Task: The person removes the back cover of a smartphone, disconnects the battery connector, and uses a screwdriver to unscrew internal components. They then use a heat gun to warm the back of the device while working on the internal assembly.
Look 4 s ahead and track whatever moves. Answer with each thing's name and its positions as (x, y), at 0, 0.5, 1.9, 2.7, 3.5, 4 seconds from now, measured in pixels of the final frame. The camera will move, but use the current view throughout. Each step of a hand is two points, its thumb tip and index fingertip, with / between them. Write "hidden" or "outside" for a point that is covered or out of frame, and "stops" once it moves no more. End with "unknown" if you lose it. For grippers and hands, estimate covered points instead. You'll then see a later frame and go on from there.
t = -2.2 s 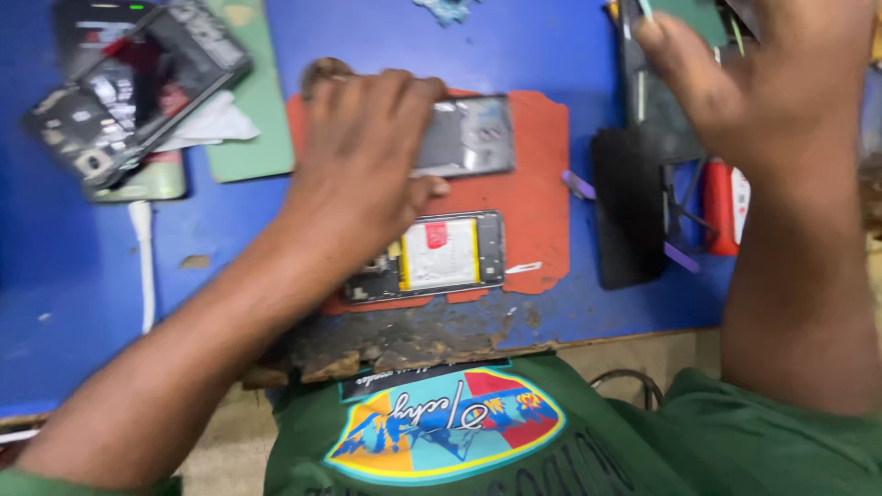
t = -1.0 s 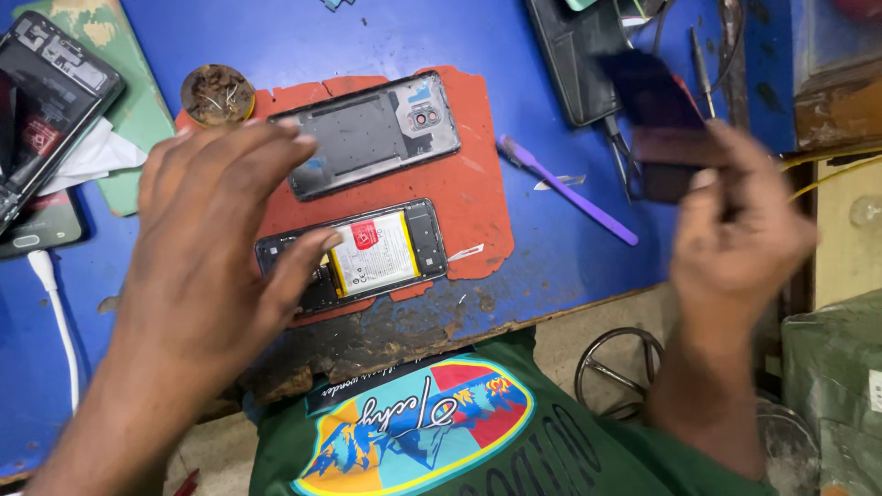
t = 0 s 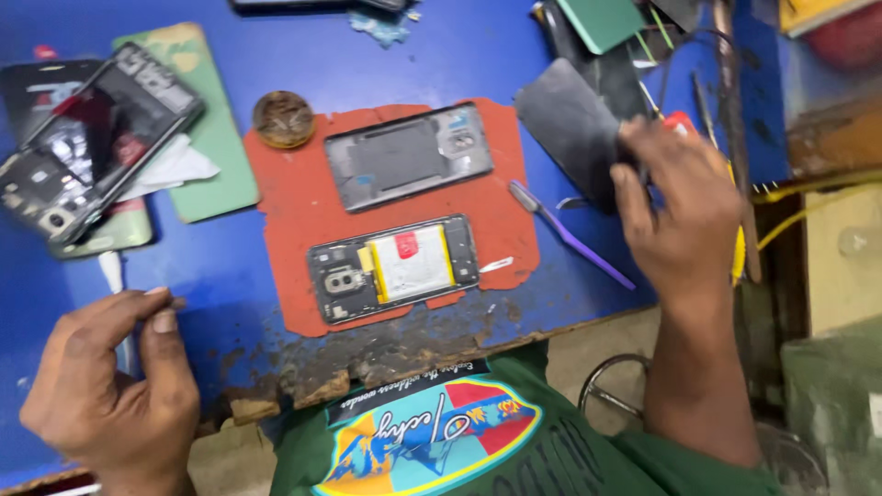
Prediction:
thin black sheet: (579, 131) (557, 164) stops
gold precision screwdriver: hidden hidden hidden (482, 286) (388, 335) (375, 328)
left hand: (154, 328)/(153, 318) (175, 310)/(178, 305) (245, 314)/(235, 297) (373, 347)/(333, 262) (360, 348)/(316, 269) (355, 350)/(311, 274)
right hand: (608, 180)/(611, 152) (589, 78)/(630, 37) (571, 54)/(567, 22) (482, 290)/(518, 247) (392, 363)/(384, 336) (411, 318)/(373, 326)

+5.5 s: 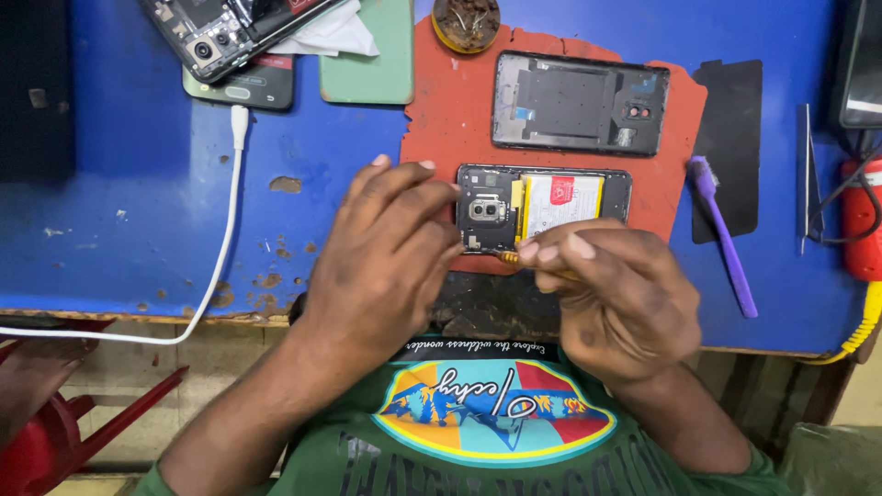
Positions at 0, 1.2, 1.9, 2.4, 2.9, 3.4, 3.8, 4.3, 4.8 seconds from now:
gold precision screwdriver: (529, 256) (500, 254) (506, 258) (492, 247) (479, 258) (472, 252) (481, 252) (496, 240) (482, 243)
right hand: (548, 261)/(570, 242) (512, 262)/(497, 260) (526, 259)/(526, 256) (507, 249)/(506, 233) (477, 284)/(465, 278) (495, 265)/(468, 263) (489, 261)/(480, 256) (518, 236)/(516, 224) (477, 269)/(481, 250)

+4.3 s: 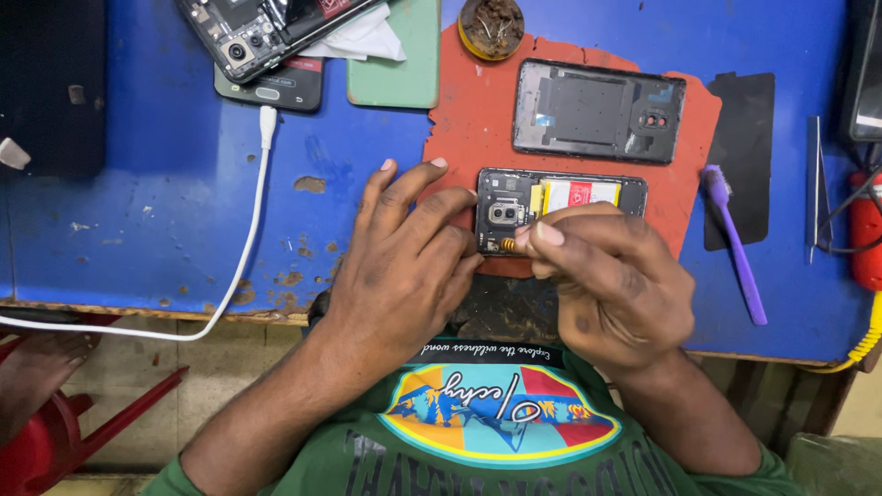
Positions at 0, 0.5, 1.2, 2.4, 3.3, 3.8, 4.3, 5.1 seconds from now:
gold precision screwdriver: (518, 244) (506, 246) hidden (531, 201) hidden hidden hidden (517, 177)
open smartphone with yellow-edged battery: (562, 212) (563, 210) (568, 216) (567, 230) stops
left hand: (473, 262)/(466, 243) (473, 261)/(464, 236) (469, 258)/(465, 235) (456, 252)/(452, 240) (455, 202)/(441, 198) (443, 218)/(453, 206) (457, 220)/(459, 208) (453, 216)/(453, 204)
right hand: (538, 240)/(541, 228) (498, 272)/(508, 252) (528, 256)/(498, 238) (552, 192)/(569, 158) (545, 213)/(495, 188) (544, 207)/(507, 191) (528, 206)/(501, 194) (563, 183)/(541, 139)

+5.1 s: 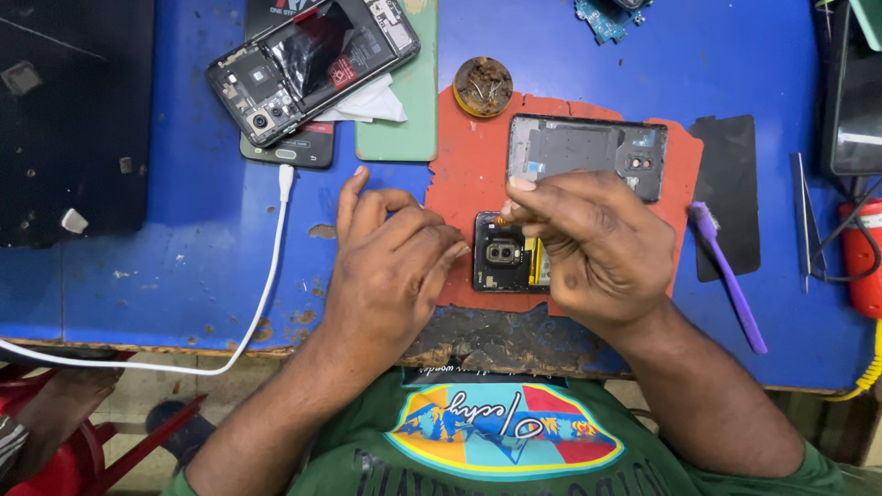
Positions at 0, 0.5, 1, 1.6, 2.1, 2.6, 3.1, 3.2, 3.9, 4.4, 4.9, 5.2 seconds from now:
gold precision screwdriver: (509, 218) hidden hidden hidden hidden (491, 249) (562, 220) (558, 219) hidden hidden hidden hidden
right hand: (553, 223)/(524, 186) (518, 239)/(483, 221) (523, 227)/(486, 213) (522, 220)/(489, 208) (519, 230)/(492, 203) (530, 243)/(524, 227) (579, 211)/(585, 183) (579, 211)/(581, 182) (561, 224)/(532, 217) (559, 228)/(535, 209) (570, 216)/(538, 199) (561, 220)/(536, 199)

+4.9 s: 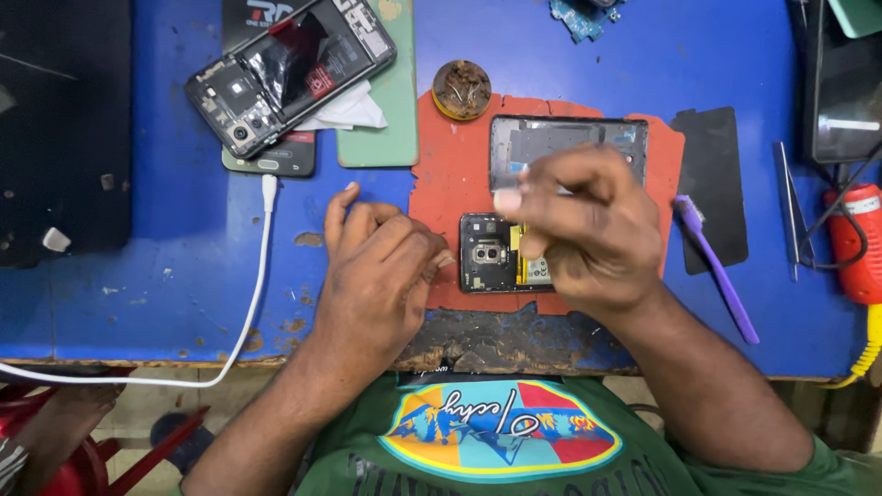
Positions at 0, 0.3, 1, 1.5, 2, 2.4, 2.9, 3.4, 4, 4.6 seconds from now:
gold precision screwdriver: hidden hidden hidden hidden (734, 180) (752, 173) (742, 213) (719, 199) (726, 199) (740, 188)
left hand: (438, 262)/(438, 256) (434, 262)/(435, 257) (439, 240)/(443, 225) (454, 233)/(451, 224) (465, 213)/(465, 204) (559, 156)/(567, 152) (492, 218)/(500, 201) (518, 174)/(518, 164) (560, 139)/(570, 130) (466, 279)/(469, 205)
right hand: (547, 216)/(509, 201) (539, 220)/(506, 200) (535, 229)/(497, 207) (543, 227)/(507, 197) (708, 175)/(792, 148) (739, 164)/(792, 143) (726, 204)/(789, 188) (701, 194)/(758, 178) (704, 194)/(763, 172) (725, 197)/(827, 159)

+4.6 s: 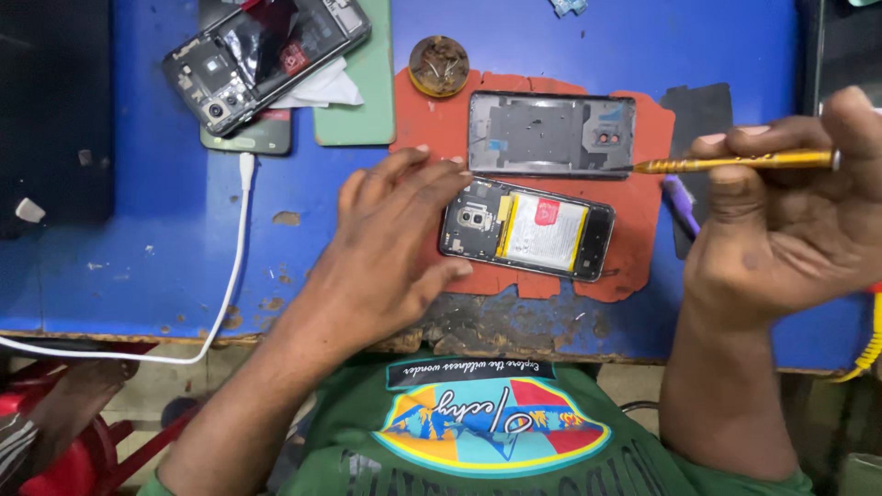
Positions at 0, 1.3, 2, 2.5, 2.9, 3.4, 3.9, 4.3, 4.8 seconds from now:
gold precision screwdriver: (730, 163) (453, 286) (455, 280) (456, 275) (620, 255) (692, 233) (677, 241) (668, 249) (672, 247)
left hand: (453, 261)/(453, 184) (451, 282)/(443, 188) (442, 290)/(432, 195) (440, 288)/(431, 194) (452, 242)/(448, 230) (502, 125)/(515, 115) (479, 195)/(486, 173) (478, 238)/(485, 210) (484, 239)/(493, 199)
right hand: (716, 172)/(819, 128) (462, 304)/(446, 298) (478, 296)/(443, 291) (486, 279)/(462, 273) (621, 265)/(676, 236) (688, 231)/(759, 220) (668, 241)/(735, 231) (655, 247)/(722, 229) (654, 245)/(710, 229)

